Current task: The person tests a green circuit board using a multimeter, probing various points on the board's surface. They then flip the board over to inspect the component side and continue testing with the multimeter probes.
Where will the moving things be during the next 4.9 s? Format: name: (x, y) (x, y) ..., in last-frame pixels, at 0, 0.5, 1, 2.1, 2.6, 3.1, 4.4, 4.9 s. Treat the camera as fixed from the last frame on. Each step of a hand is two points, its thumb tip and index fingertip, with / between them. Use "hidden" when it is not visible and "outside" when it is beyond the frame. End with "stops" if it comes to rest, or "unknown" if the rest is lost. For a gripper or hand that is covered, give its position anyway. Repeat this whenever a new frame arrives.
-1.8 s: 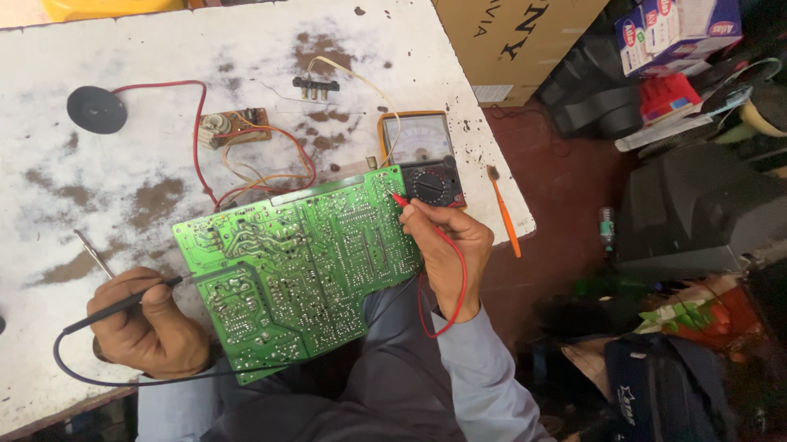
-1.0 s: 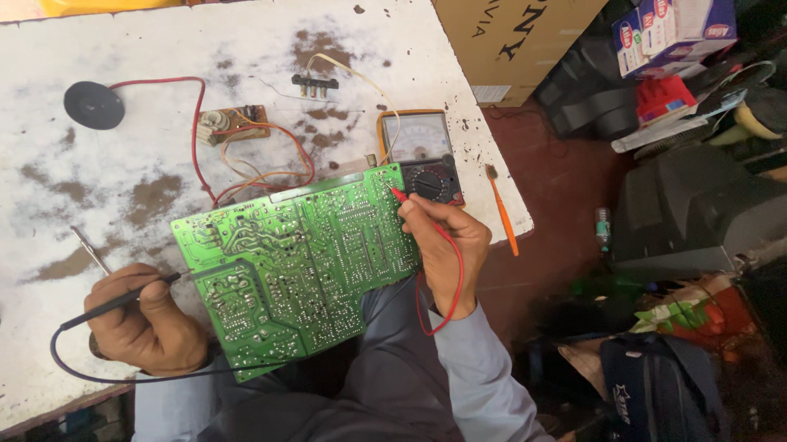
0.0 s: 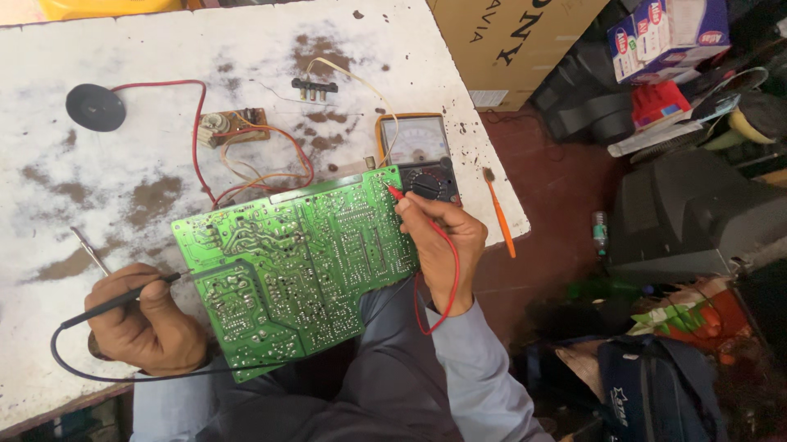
red multimeter probe: (411, 206) (410, 205) (410, 203) (426, 240) (391, 260) (356, 265) (347, 264) (349, 265)
right hand: (403, 206)/(407, 194) (403, 204)/(408, 193) (402, 203)/(406, 192) (423, 239)/(430, 232) (384, 257)/(393, 250) (348, 266)/(354, 258) (337, 261)/(343, 253) (339, 259)/(344, 251)

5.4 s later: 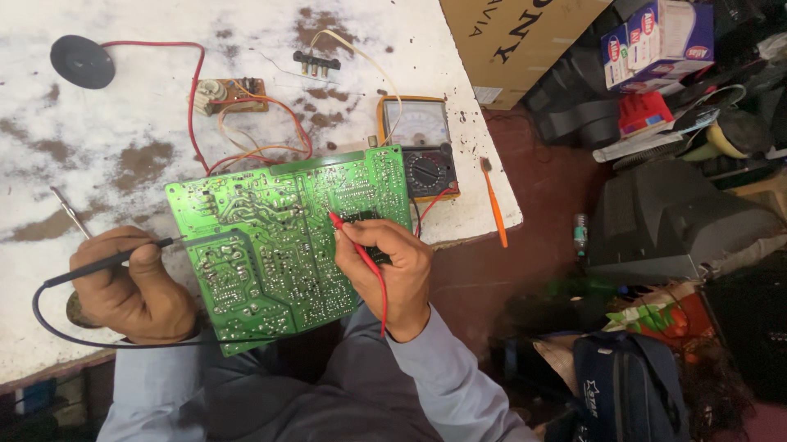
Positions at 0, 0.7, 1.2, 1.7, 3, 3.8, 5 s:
red multimeter probe: (352, 239) (452, 174) (450, 170) (458, 181) (349, 241) stops
right hand: (340, 235)/(347, 226) (423, 175)/(441, 171) (423, 171)/(437, 169) (441, 178)/(442, 164) (337, 236)/(347, 229) stops

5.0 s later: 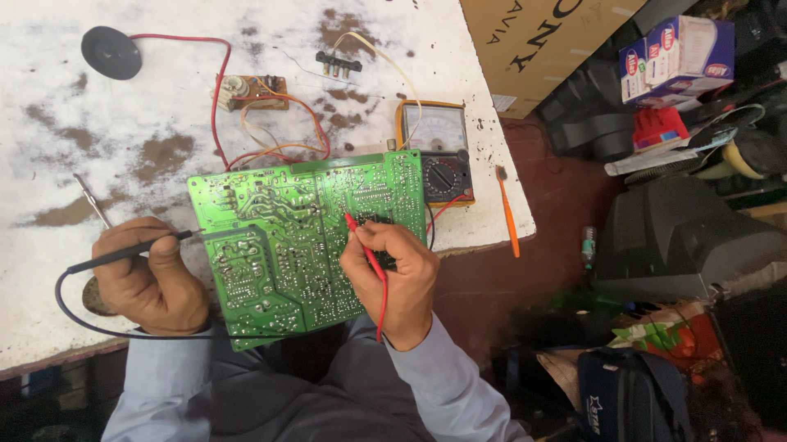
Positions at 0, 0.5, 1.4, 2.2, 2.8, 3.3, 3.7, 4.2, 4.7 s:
red multimeter probe: (363, 243) (363, 243) (363, 242) (368, 242) (428, 326) (428, 296) hidden hidden hidden
left hand: (167, 232)/(160, 239) (167, 230)/(157, 239) (167, 233)/(157, 238) (169, 235)/(161, 240) (385, 394)/(384, 374) (134, 437)/(141, 429) outside outside outside
right hand: (351, 237)/(364, 235) (352, 237)/(363, 233) (352, 237)/(365, 235) (357, 237)/(369, 233) (423, 373)/(409, 332) (398, 294)/(390, 281) (401, 290)/(394, 279) (456, 334)/(451, 321) (464, 342)/(460, 328)

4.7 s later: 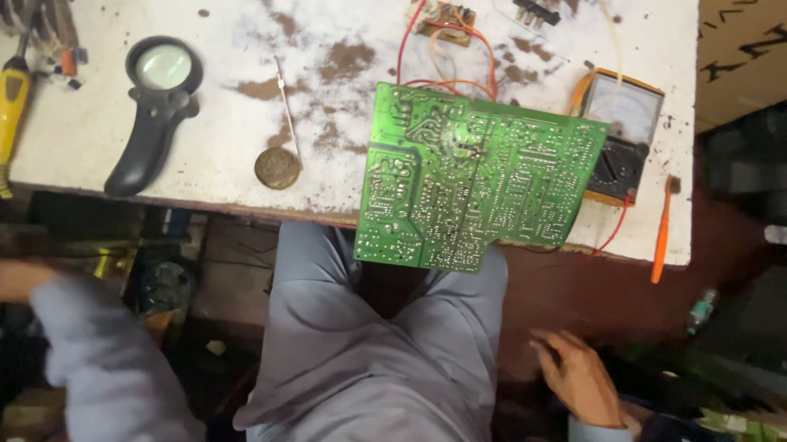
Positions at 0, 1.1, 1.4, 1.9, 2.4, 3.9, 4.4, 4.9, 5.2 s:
green and tan circuit board: (477, 179) (471, 177) (459, 155) (528, 116) (420, 163) (424, 156) stops
black rubber cap on red wire: outside outside outside outside outside outside (493, 14) (460, 26) (457, 25)
left hand: (84, 298)/(31, 308) (361, 118)/(375, 121) (366, 63)/(372, 63) (577, 186)/(551, 99) (513, 228)/(538, 174) (344, 77)/(342, 25) (257, 106)/(245, 101) stops
right hand: (538, 344)/(540, 329) (554, 227)/(561, 206) (522, 218)/(525, 197) (541, 178)/(519, 165) (658, 147)/(644, 133) outside outside/(521, 16) (503, 13)/(488, 32) (497, 10)/(484, 30)

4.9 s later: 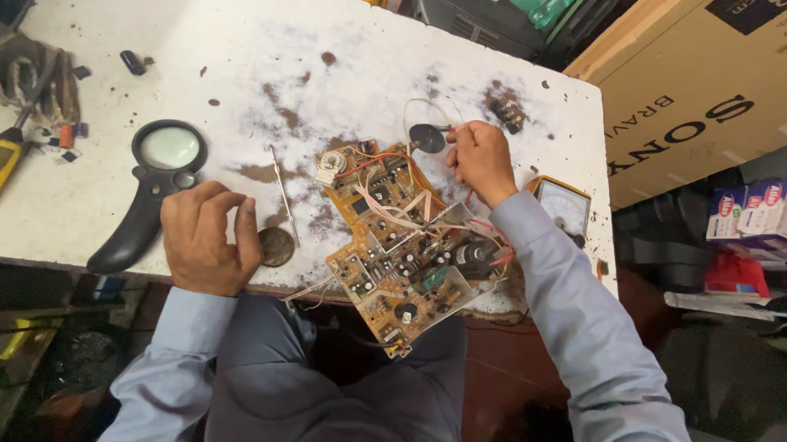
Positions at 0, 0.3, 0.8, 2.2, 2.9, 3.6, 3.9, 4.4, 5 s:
green and tan circuit board: (403, 248) (403, 248) (403, 248) (403, 248) (403, 248) (403, 248) (403, 248) (402, 256) (419, 261)
black rubber cap on red wire: (427, 138) (424, 138) (422, 138) (418, 142) (421, 143) (481, 136) hidden hidden hidden
left hand: (247, 201)/(239, 198) (245, 197)/(237, 195) (246, 197)/(238, 195) (245, 197)/(237, 198) (245, 197)/(237, 201) (251, 236)/(240, 234) (322, 302)/(311, 282) (352, 312)/(343, 294) (373, 361)/(368, 343)
right hand: (460, 129)/(448, 140) (456, 127)/(445, 140) (455, 127)/(444, 141) (450, 126)/(442, 142) (450, 128)/(443, 143) (558, 207)/(558, 207) (500, 332)/(498, 328) (426, 343)/(419, 337) (490, 362)/(491, 360)

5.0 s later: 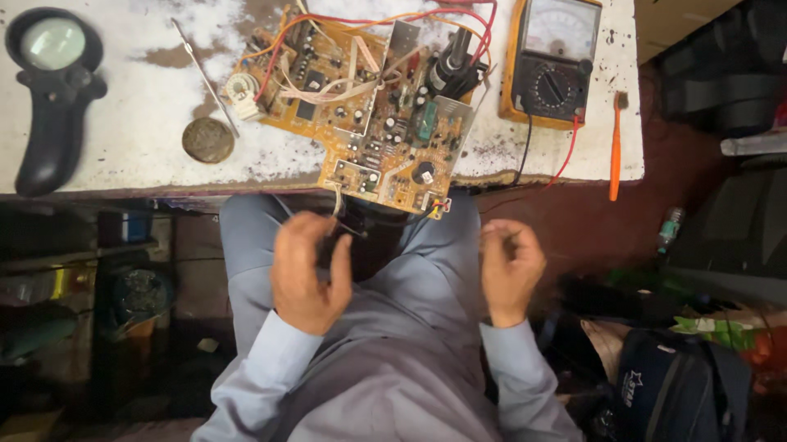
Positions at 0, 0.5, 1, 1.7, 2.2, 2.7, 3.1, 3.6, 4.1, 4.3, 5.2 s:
red multimeter probe: hidden hidden hidden hidden hidden hidden hidden hidden (621, 294) (679, 217) (418, 152)
black multimeter probe: hidden hidden hidden hidden hidden (424, 301) (347, 201) (362, 170) (360, 176) (360, 177) (358, 164)
left hand: (347, 237)/(333, 218) (391, 233)/(404, 196) (403, 283)/(415, 261) (446, 327)/(473, 313) (430, 313)/(450, 294) (415, 284)/(422, 252) (359, 204)/(354, 183) (376, 174)/(374, 161) (375, 181)/(376, 166) (374, 182)/(376, 167) (379, 175)/(376, 159)
right hand: (487, 223)/(489, 221) (438, 217)/(446, 192) (485, 213)/(497, 203) (479, 262)/(482, 266) (574, 274)/(575, 268) (440, 316)/(461, 300) (497, 203)/(518, 194) (476, 248)/(484, 256) (626, 252)/(628, 253) (653, 206)/(662, 201) (405, 152)/(406, 149)

